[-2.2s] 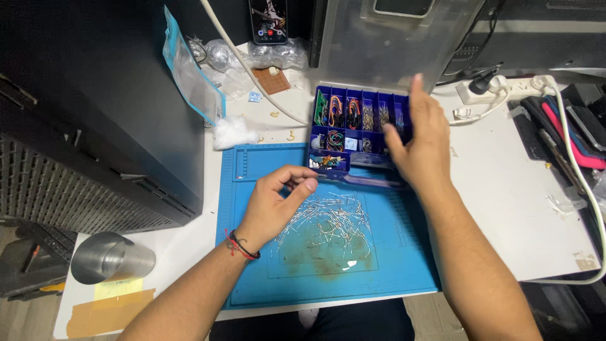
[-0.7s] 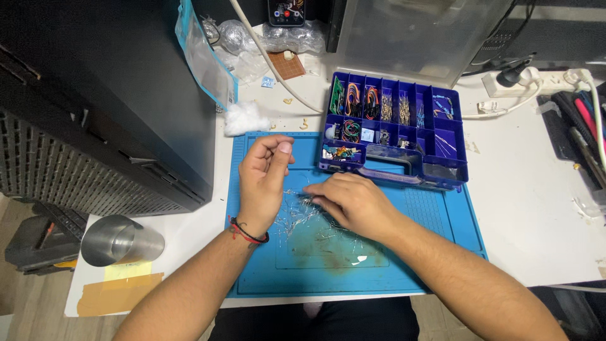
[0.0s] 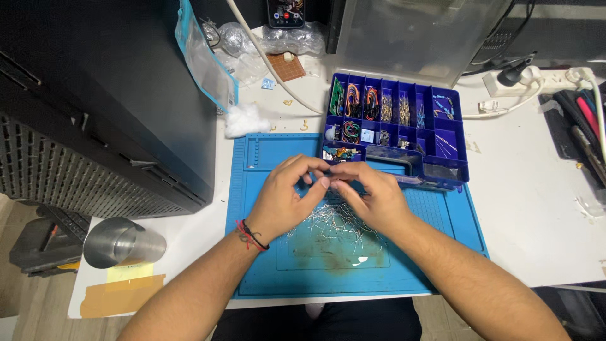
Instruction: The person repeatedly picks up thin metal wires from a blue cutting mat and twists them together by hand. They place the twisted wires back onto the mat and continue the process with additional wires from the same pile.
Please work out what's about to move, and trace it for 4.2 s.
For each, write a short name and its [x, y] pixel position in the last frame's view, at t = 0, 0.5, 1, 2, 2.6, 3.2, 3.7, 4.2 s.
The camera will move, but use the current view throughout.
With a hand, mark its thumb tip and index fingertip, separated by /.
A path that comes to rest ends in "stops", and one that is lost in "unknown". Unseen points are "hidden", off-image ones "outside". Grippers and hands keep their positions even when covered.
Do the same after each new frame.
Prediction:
thin silver wire: [329, 178] [332, 184] [337, 183] [335, 183] [339, 185] stops
left hand: [326, 179]/[328, 168] [329, 191]/[337, 170] [334, 187]/[335, 177] [330, 182]/[332, 179] [331, 183]/[335, 181] [332, 185]/[336, 183] [333, 188]/[334, 186] [331, 187]/[332, 186]
right hand: [333, 184]/[331, 168] [333, 185]/[338, 185] [337, 184]/[343, 182] [340, 179]/[346, 179] [341, 184]/[344, 184] stops

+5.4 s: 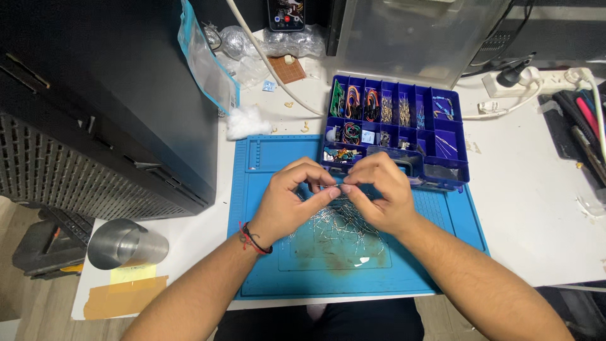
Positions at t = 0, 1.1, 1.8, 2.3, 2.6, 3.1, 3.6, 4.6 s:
thin silver wire: [338, 186] [342, 187] [341, 174] [341, 185] [340, 182] [338, 176] [335, 187] [410, 146]
left hand: [336, 190]/[334, 181] [335, 185]/[339, 183] [327, 179]/[330, 175] [335, 185]/[337, 183] [332, 184]/[335, 180] [329, 178]/[327, 173] [328, 175]/[331, 172] [321, 172]/[330, 168]
right hand: [345, 181]/[346, 182] [346, 184]/[346, 183] [359, 169]/[357, 163] [347, 182]/[345, 184] [349, 179]/[347, 182] [348, 179]/[353, 171] [331, 197]/[343, 186] [379, 170]/[457, 133]

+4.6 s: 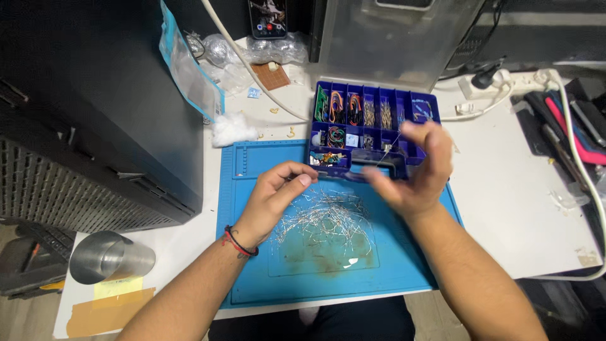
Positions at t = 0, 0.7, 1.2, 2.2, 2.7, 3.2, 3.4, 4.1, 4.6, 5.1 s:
left hand: [307, 175]/[316, 172] [279, 157]/[286, 157] [261, 147]/[269, 150] [321, 190]/[325, 185] [317, 186]/[318, 185] [318, 183]/[324, 176] [319, 184]/[322, 175] [318, 184]/[322, 180] [322, 189]/[324, 187] [326, 192]/[326, 184]
right hand: [364, 171]/[434, 134] [376, 159]/[404, 165] [312, 210]/[297, 202] [330, 184]/[329, 179] [325, 187]/[325, 180] [331, 180]/[329, 177] [335, 177]/[333, 177] [327, 189]/[326, 186] [333, 189]/[334, 189] [333, 190]/[334, 192]

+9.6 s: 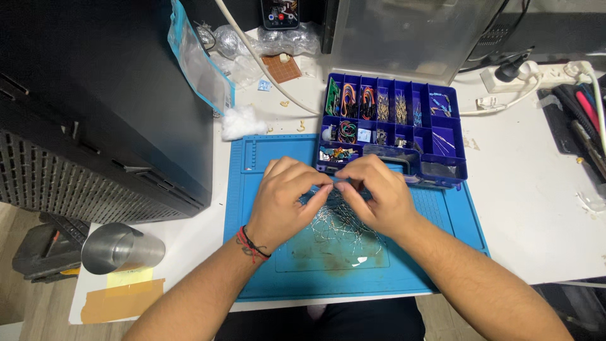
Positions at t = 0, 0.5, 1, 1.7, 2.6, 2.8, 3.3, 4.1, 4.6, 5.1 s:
left hand: [329, 185]/[332, 182] [327, 184]/[332, 180] [328, 187]/[332, 181] [331, 186]/[333, 179] [316, 170]/[322, 170] [315, 178]/[323, 171] [335, 215]/[333, 208] [329, 187]/[329, 188] [333, 189]/[336, 188] [328, 186]/[333, 188]
right hand: [338, 181]/[338, 177] [347, 174]/[341, 173] [336, 192]/[337, 164] [328, 197]/[331, 161] [464, 113]/[492, 126] [418, 130]/[446, 132] [380, 155]/[384, 142] [343, 183]/[342, 182] [342, 189]/[344, 190] [341, 188]/[345, 189]

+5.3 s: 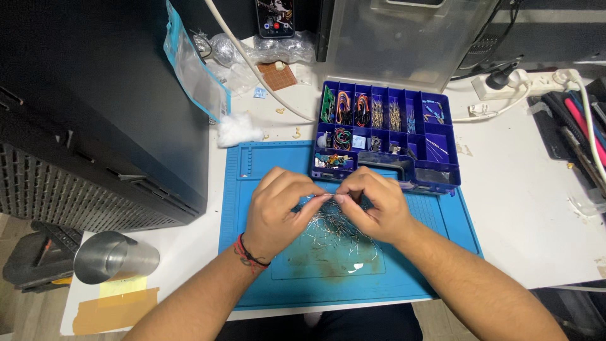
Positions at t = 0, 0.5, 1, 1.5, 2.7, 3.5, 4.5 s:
left hand: [328, 194]/[325, 192] [335, 198]/[335, 191] [330, 197]/[334, 196] [321, 188]/[324, 186] [326, 191]/[326, 190] [329, 196]/[328, 192] [319, 183]/[322, 187]
right hand: [337, 194]/[340, 196] [338, 192]/[340, 194] [338, 192]/[341, 194] [333, 194]/[340, 189] [337, 189]/[337, 192] [328, 205]/[326, 170] [426, 125]/[454, 121]

